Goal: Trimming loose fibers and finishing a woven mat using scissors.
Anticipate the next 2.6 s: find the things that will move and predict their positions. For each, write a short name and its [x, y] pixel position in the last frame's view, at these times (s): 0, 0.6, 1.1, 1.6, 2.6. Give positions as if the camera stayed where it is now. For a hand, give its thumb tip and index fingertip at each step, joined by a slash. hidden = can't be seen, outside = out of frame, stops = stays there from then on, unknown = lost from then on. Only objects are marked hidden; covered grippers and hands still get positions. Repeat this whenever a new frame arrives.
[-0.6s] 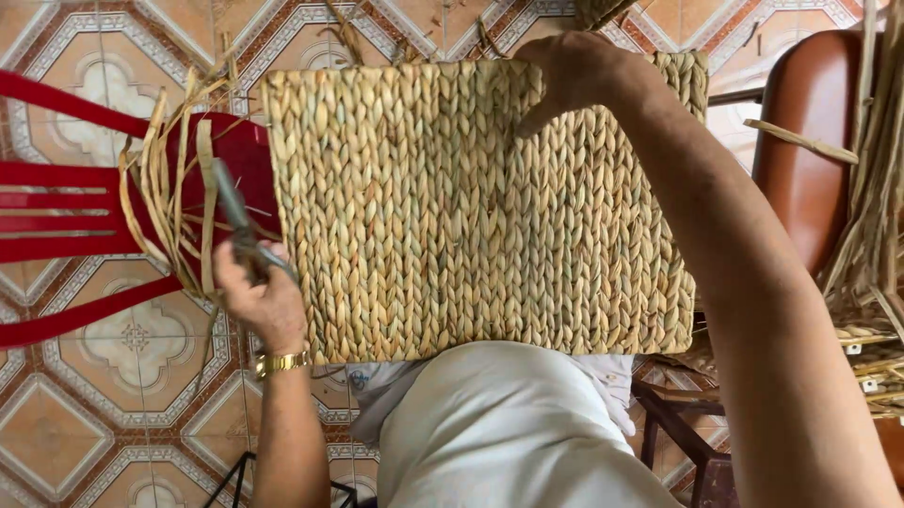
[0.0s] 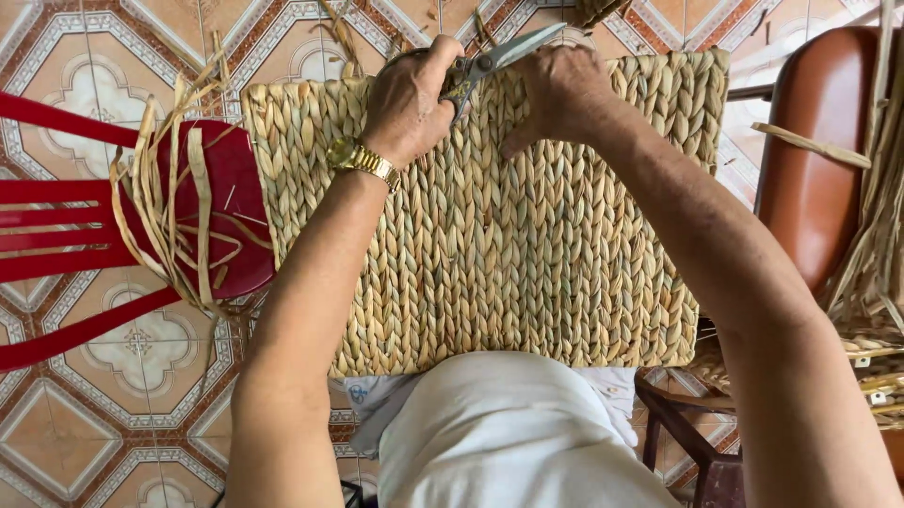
metal scissors: [477, 68] [429, 26] [226, 224] [254, 224] [303, 276]
woven straw mat: [487, 214] [501, 214] [508, 221] [486, 206] [600, 174]
left hand: [447, 97]/[451, 55] [458, 71]/outside [268, 244]/[235, 229] [288, 227]/[275, 219] [352, 310]/[288, 283]
right hand: [509, 153]/[514, 57] [473, 134]/[498, 74] [477, 161]/[485, 57] [489, 134]/[508, 57] outside

